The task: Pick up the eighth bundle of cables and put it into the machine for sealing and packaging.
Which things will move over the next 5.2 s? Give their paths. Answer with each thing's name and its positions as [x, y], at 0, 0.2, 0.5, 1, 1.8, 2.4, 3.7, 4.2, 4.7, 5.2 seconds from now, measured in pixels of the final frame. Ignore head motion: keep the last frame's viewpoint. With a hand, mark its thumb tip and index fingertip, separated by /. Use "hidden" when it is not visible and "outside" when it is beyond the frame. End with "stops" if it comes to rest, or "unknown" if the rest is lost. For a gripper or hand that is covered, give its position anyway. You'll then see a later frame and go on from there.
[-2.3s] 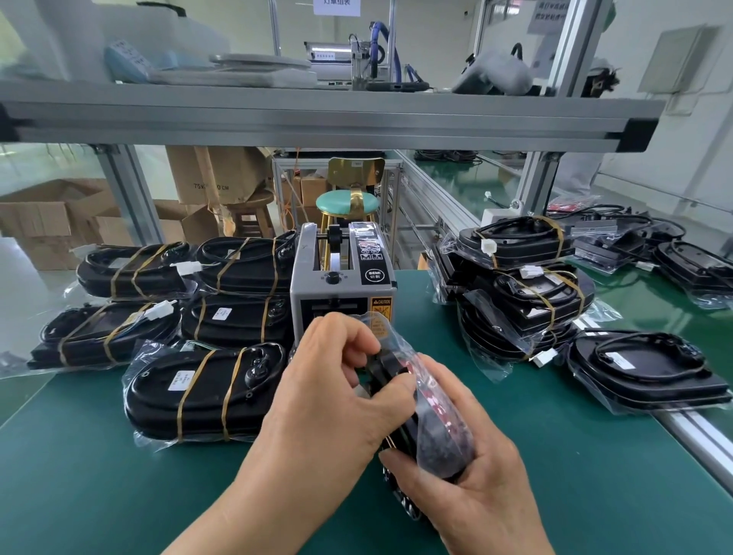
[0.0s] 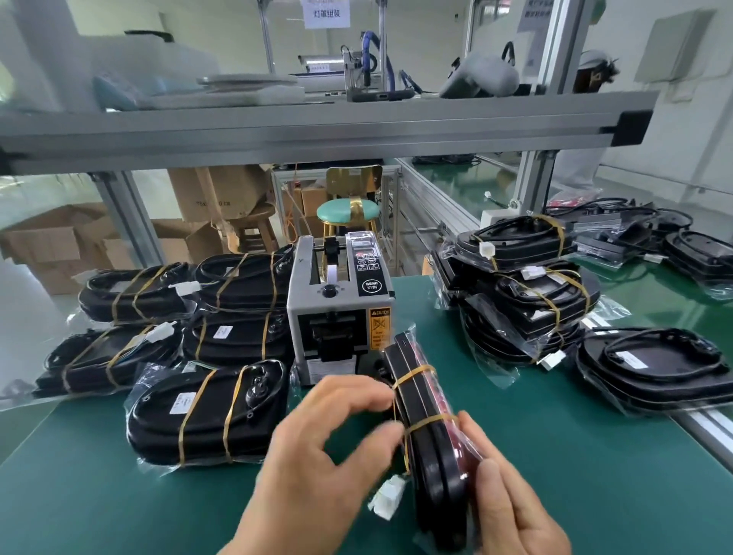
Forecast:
black lamp unit with cable, plastic wrap and yellow bands: hidden hidden hidden hidden [438, 448] [436, 446] [433, 434] [433, 440] [423, 446] [423, 447]

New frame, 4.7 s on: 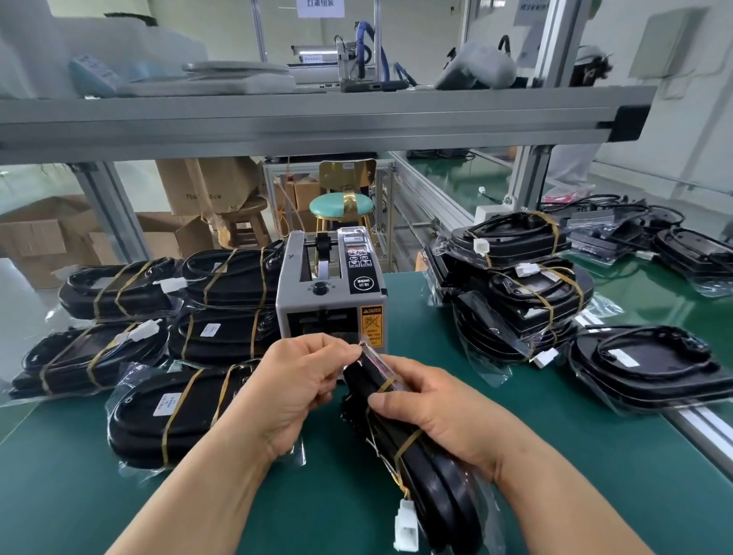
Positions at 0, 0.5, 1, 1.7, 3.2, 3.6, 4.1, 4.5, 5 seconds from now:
black lamp unit with cable, plastic wrap and yellow bands: [415, 449] [415, 449] [412, 451] [419, 454] [415, 448] [441, 405] [432, 415] [438, 418] [424, 420]
left hand: [361, 345]/[355, 360] [359, 351]/[354, 366] [358, 351]/[352, 365] [367, 361]/[370, 359] [433, 336]/[430, 330] [320, 336]/[325, 344] [325, 328]/[322, 331] [442, 376]/[425, 386] [424, 391]/[417, 403]
right hand: [364, 405]/[348, 364] [362, 407]/[346, 358] [361, 406]/[346, 363] [366, 405]/[352, 356] [424, 403]/[403, 357] [486, 350]/[455, 322] [470, 367]/[442, 343] [478, 386]/[439, 359] [464, 388]/[423, 365]

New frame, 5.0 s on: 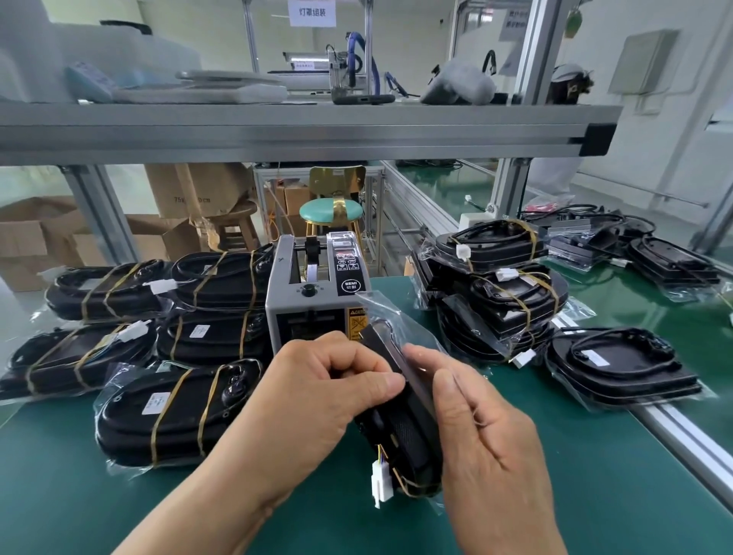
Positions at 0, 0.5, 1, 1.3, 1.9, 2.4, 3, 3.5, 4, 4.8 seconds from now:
black lamp unit with cable, plastic wrap and yellow bands: [403, 410] [398, 409] [399, 412] [400, 413] [397, 411] [399, 406] [397, 426] [392, 438] [393, 445] [381, 441]
left hand: [404, 383]/[397, 395] [402, 377]/[392, 394] [406, 383]/[391, 401] [405, 389]/[389, 396] [402, 366]/[388, 329] [426, 391]/[402, 328] [415, 487]/[395, 373] [424, 493]/[396, 380] [409, 478]/[395, 385] [311, 330]/[318, 345]
right hand: [440, 380]/[403, 359] [438, 372]/[401, 357] [436, 388]/[399, 359] [437, 388]/[402, 356] [442, 391]/[407, 355] [454, 402]/[424, 362] [392, 517]/[437, 383] [408, 467]/[407, 434] [452, 437]/[407, 431] [398, 492]/[412, 451]

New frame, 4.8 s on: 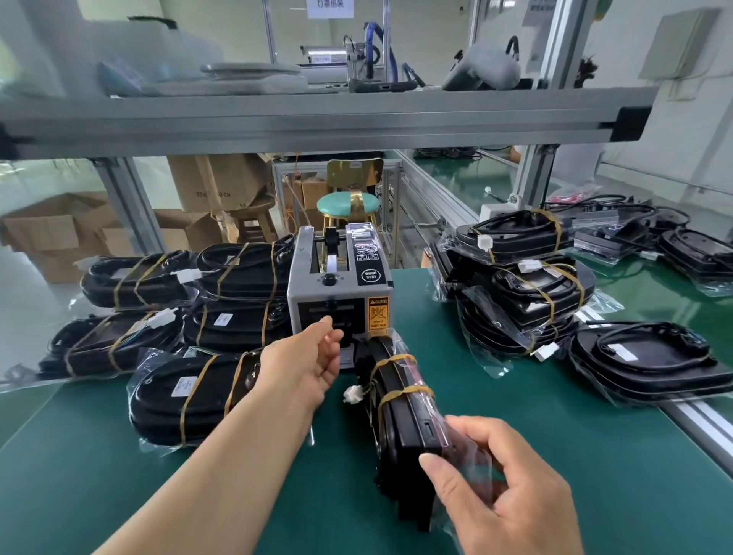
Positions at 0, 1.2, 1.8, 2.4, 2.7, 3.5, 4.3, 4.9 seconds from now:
left hand: [331, 319]/[338, 334] [437, 430]/[421, 442] [437, 450]/[416, 449] [437, 453]/[399, 436] [437, 410]/[385, 429] [441, 414]/[399, 423] [371, 346]/[372, 374] [336, 321]/[334, 319]
right hand: [420, 475]/[434, 437] [453, 434]/[456, 467] [448, 450]/[454, 466] [440, 454]/[448, 474] [449, 452]/[455, 467] [385, 331]/[410, 348] [402, 308]/[403, 321] [406, 305]/[419, 335]

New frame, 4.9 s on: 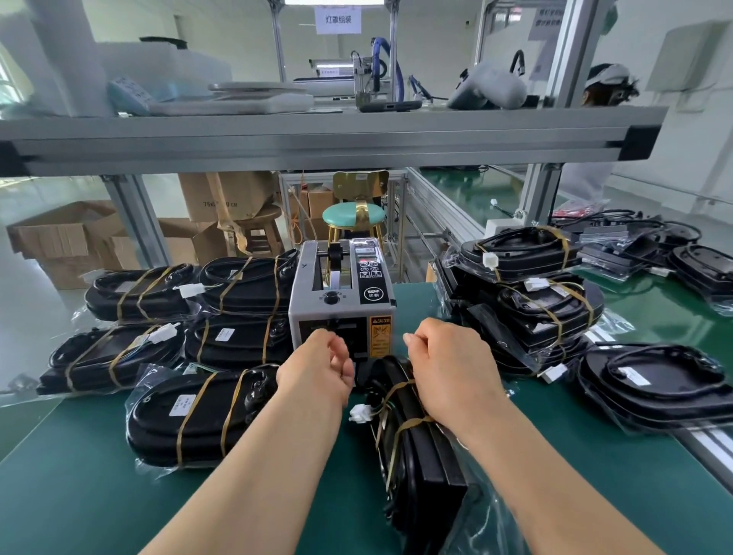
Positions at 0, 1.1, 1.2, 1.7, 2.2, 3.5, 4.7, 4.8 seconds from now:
black lamp unit with cable, plastic wrap and yellow bands: [417, 449] [412, 455] [413, 455] [411, 453] [404, 455] [319, 440] [229, 332] [227, 330]
left hand: [337, 340]/[336, 338] [406, 357]/[398, 372] [406, 356]/[396, 371] [404, 364]/[390, 376] [392, 351]/[375, 365] [157, 398]/[197, 372] [195, 323]/[168, 329] [197, 324]/[165, 329]
right hand: [408, 326]/[422, 357] [410, 336]/[413, 355] [410, 336]/[413, 355] [404, 336]/[409, 356] [393, 336]/[398, 355] [371, 265]/[335, 279] [250, 375]/[263, 299] [247, 386]/[250, 307]

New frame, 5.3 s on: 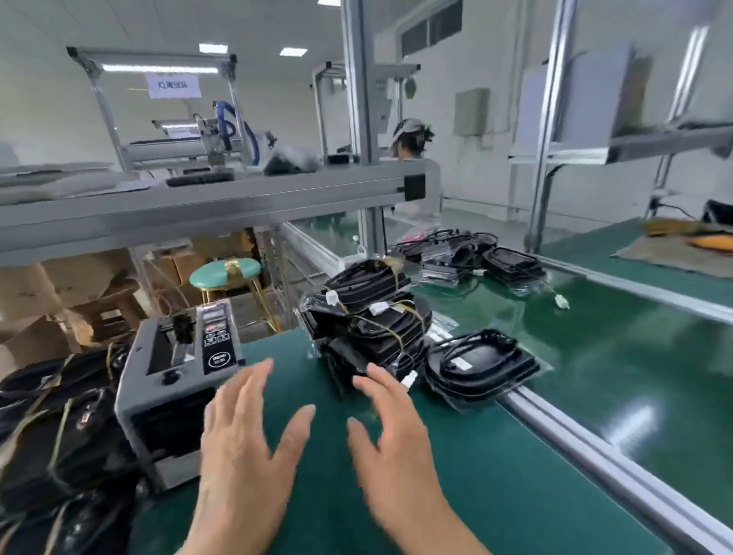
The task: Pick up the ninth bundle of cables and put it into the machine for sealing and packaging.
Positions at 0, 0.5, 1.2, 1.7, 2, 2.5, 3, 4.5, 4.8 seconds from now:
black lamp unit with cable and plastic wrap, no bands: [479, 365] [485, 363] [451, 416] [261, 497] [277, 524] [248, 511] outside [301, 504] [300, 508]
left hand: [305, 410]/[269, 360] [496, 398]/[459, 332] [466, 503]/[435, 410] outside/[225, 462] [175, 549]/[229, 521] [52, 459]/[55, 385] [159, 495]/[186, 429] [179, 417]/[185, 424] [179, 419]/[174, 423]
right hand: [350, 420]/[348, 375] [528, 385]/[553, 368] [487, 366]/[470, 368] [370, 366]/[325, 417] [237, 533]/[226, 505] [230, 508]/[205, 472] [233, 540]/[204, 483] outside/[272, 456] outside/[267, 463]

